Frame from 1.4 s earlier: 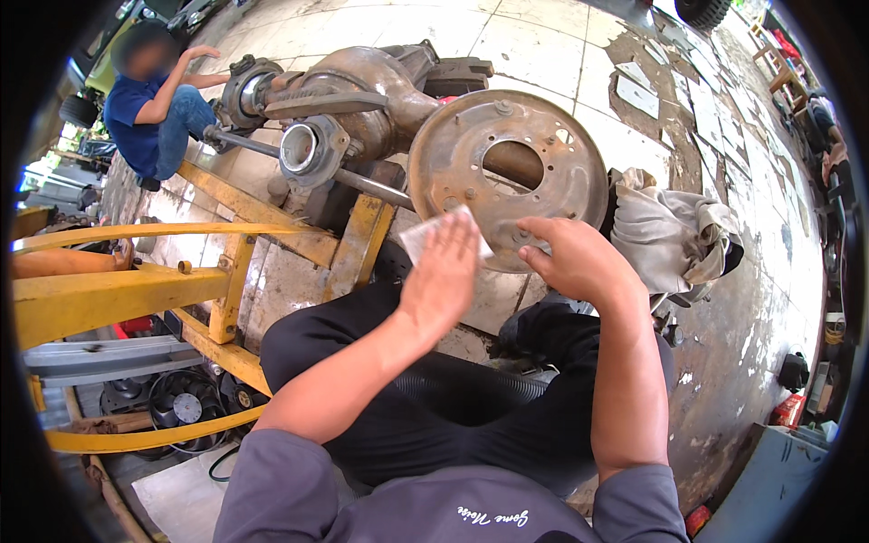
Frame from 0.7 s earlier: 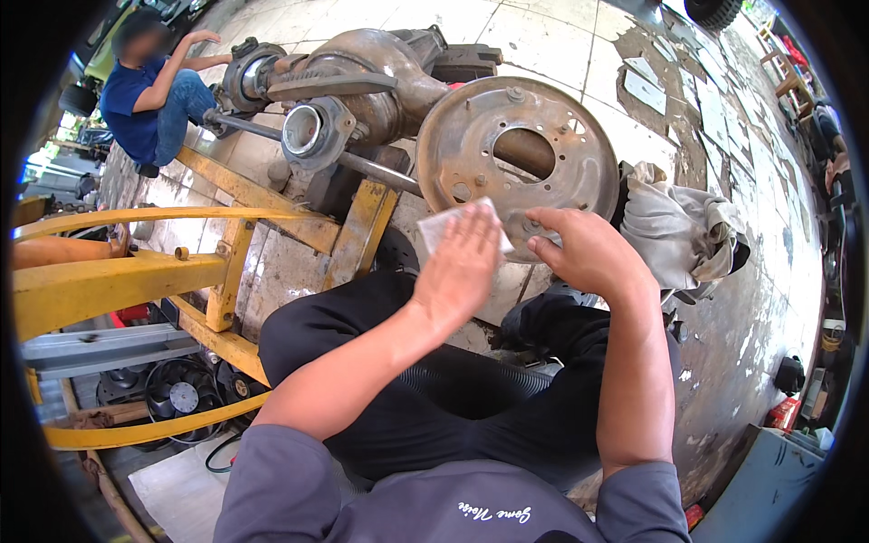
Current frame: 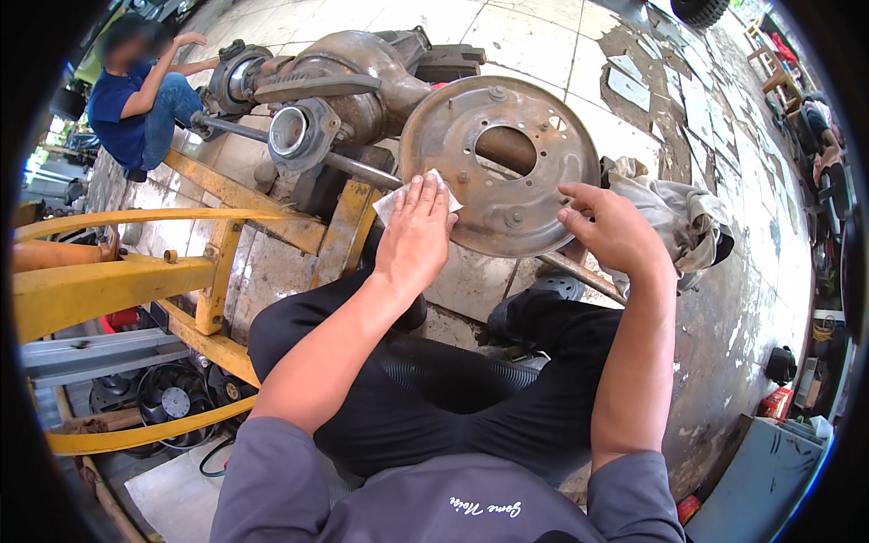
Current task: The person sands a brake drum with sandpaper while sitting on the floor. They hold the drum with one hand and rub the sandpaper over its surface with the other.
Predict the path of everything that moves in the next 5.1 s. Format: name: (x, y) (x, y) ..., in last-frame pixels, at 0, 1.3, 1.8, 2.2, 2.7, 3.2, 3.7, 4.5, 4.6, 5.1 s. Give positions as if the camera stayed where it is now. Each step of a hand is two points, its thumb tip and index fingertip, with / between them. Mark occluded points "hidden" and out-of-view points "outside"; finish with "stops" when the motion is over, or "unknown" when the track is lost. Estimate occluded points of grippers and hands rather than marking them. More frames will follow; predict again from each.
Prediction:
red sandpaper with white backing: (414, 198) (430, 216) (434, 213) (423, 198) (416, 196) (424, 201) (391, 179) (415, 198) (428, 211) (433, 190)
left hand: (455, 222)/(447, 191) (462, 236)/(454, 203) (468, 236)/(461, 202) (461, 221)/(452, 187) (454, 214)/(441, 181) (461, 218)/(450, 186) (428, 185)/(413, 160) (449, 214)/(437, 183) (459, 232)/(451, 199) (395, 149)/(434, 155)
right hand: (565, 214)/(567, 192) (549, 223)/(551, 201) (546, 220)/(548, 195) (544, 220)/(546, 196) (543, 222)/(543, 198) (541, 222)/(542, 199) (540, 222)/(541, 200) (539, 226)/(540, 200) (537, 226)/(540, 202) (498, 209)/(496, 184)

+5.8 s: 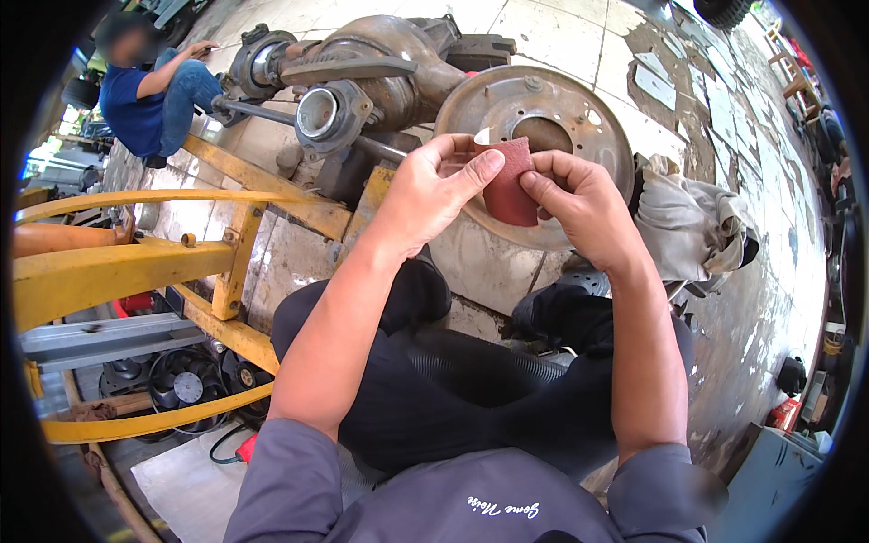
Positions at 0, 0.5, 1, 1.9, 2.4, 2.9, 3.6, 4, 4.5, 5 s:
red sandpaper with white backing: (508, 181) (513, 184) (480, 199) (469, 189) (471, 196) (481, 204) (456, 147) (545, 178) (570, 178) (482, 136)
left hand: (493, 152)/(490, 150) (469, 118)/(469, 124) (417, 110)/(390, 102) (419, 100)/(397, 94) (418, 95)/(393, 90) (415, 87)/(388, 82) (410, 97)/(385, 92) (416, 112)/(387, 103) (443, 86)/(413, 82) (416, 48)/(393, 53)
right hand: (527, 176)/(515, 171) (516, 184)/(513, 185) (487, 209)/(492, 195) (469, 178)/(472, 173) (476, 189)/(476, 183) (490, 209)/(486, 200) (466, 152)/(468, 147) (551, 181)/(563, 169) (575, 203)/(579, 188) (521, 170)/(486, 138)

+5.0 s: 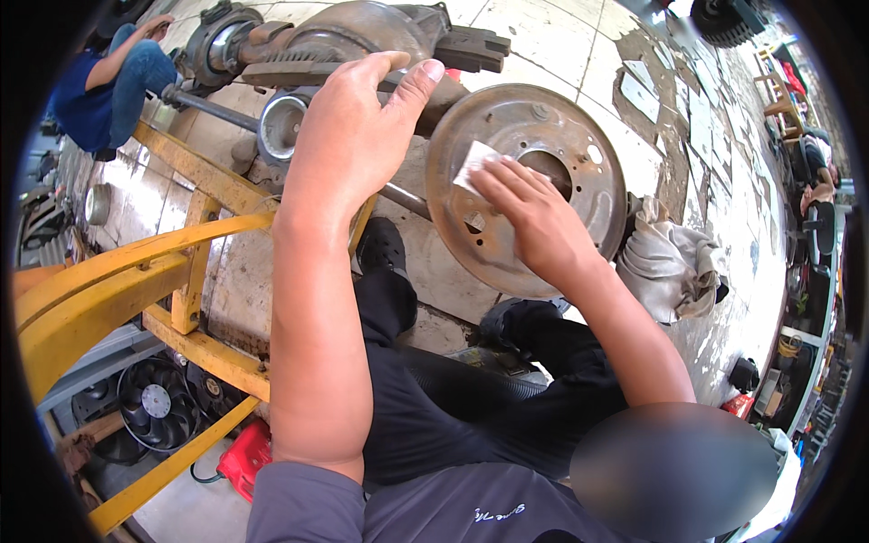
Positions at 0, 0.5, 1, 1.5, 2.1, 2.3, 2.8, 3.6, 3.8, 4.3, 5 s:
red sandpaper with white backing: (481, 168) (469, 122) (462, 159) (456, 170) (458, 209) (455, 186) (470, 230) (487, 250) (464, 220) (468, 235) (600, 226)
left hand: (431, 70)/(392, 63) (414, 63)/(374, 62) (408, 62)/(371, 62) (402, 53)/(383, 62) (381, 60)/(370, 78) (384, 55)/(373, 77) (388, 59)/(367, 68) (401, 61)/(379, 73) (395, 60)/(375, 74) (393, 66)/(374, 83) (418, 97)/(387, 81)
right hand: (518, 210)/(485, 172) (477, 141)/(472, 117) (462, 147)/(470, 150) (447, 140)/(467, 137) (451, 175)/(457, 179) (451, 157)/(459, 159) (457, 192)/(466, 195) (471, 220)/(479, 218) (453, 191)/(465, 191) (458, 206)/(466, 206) (599, 206)/(603, 186)

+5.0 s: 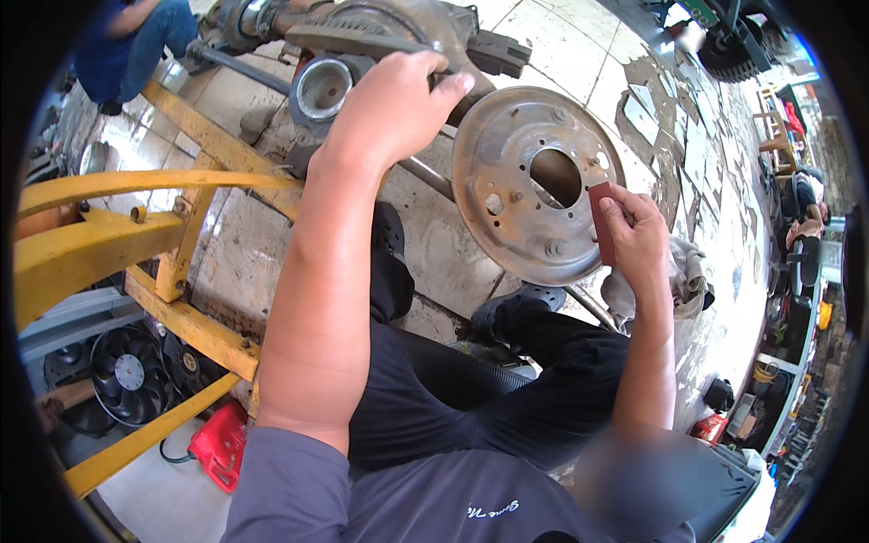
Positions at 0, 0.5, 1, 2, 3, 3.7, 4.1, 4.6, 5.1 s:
red sandpaper with white backing: (604, 223) (646, 220) (639, 189) (602, 175) (606, 181) (607, 184) (604, 183) (606, 164) (604, 161)
left hand: (463, 79)/(431, 62) (544, 319)/(575, 282) (577, 206)/(576, 169) (566, 114)/(552, 85) (564, 122)/(551, 92) (537, 141)/(515, 110) (488, 192)/(464, 158) (479, 201)/(458, 149) (475, 198)/(456, 156)
right hand: (606, 204)/(609, 187) (660, 201)/(662, 189) (645, 197)/(642, 195) (590, 196)/(599, 170) (591, 193)/(594, 171) (593, 202)/(597, 177) (591, 205)/(595, 178) (591, 187)/(595, 162) (590, 179)/(593, 155)

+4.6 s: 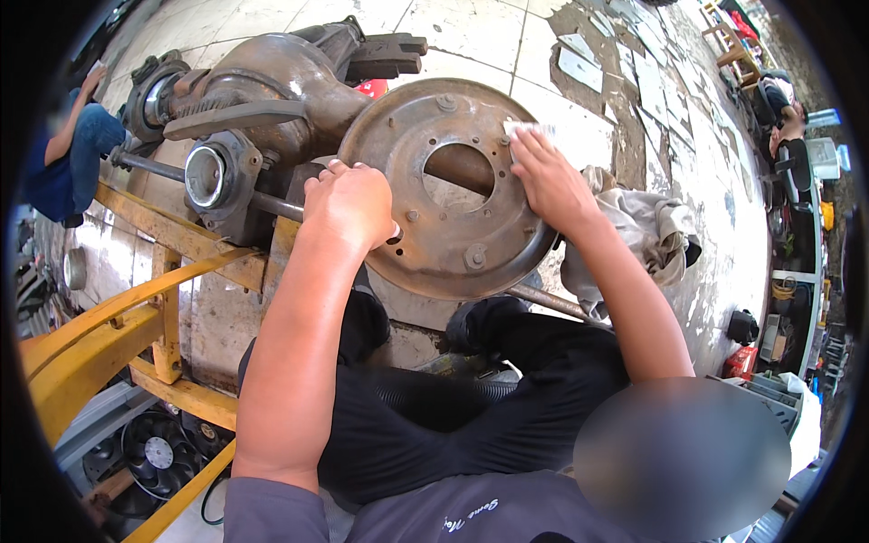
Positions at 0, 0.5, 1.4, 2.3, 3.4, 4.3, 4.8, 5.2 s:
left hand: (388, 228)/(355, 180) (383, 225)/(355, 188) (392, 222)/(367, 194) (395, 224)/(368, 197) (390, 217)/(370, 189) (391, 224)/(370, 197) stops

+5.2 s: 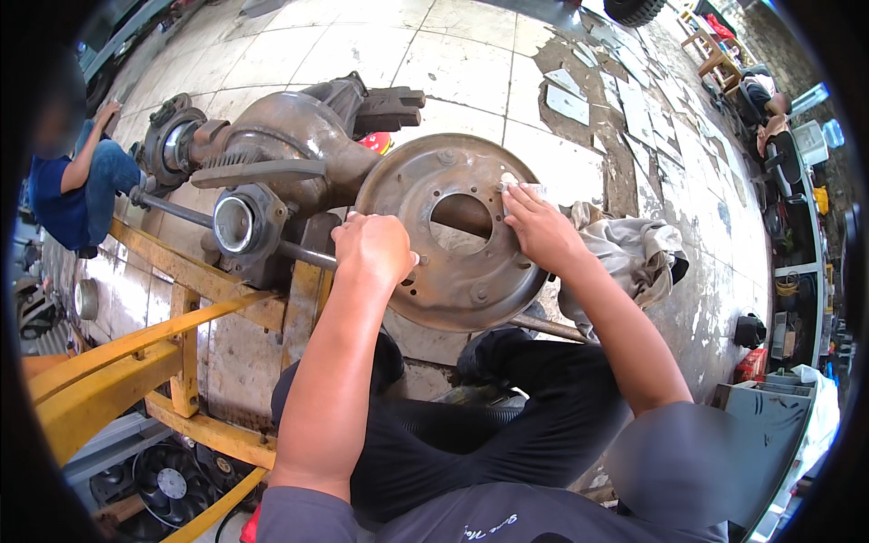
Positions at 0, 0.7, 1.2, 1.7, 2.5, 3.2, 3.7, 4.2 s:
red sandpaper with white backing: (524, 194) (528, 188) (528, 189) (517, 172) (519, 179) (523, 192) (526, 191) (521, 184)
right hand: (509, 220)/(508, 195) (510, 215)/(514, 187) (512, 213)/(509, 188) (513, 199)/(505, 173) (518, 209)/(510, 185) (505, 213)/(506, 191) (507, 211)/(508, 190) (515, 213)/(508, 187)

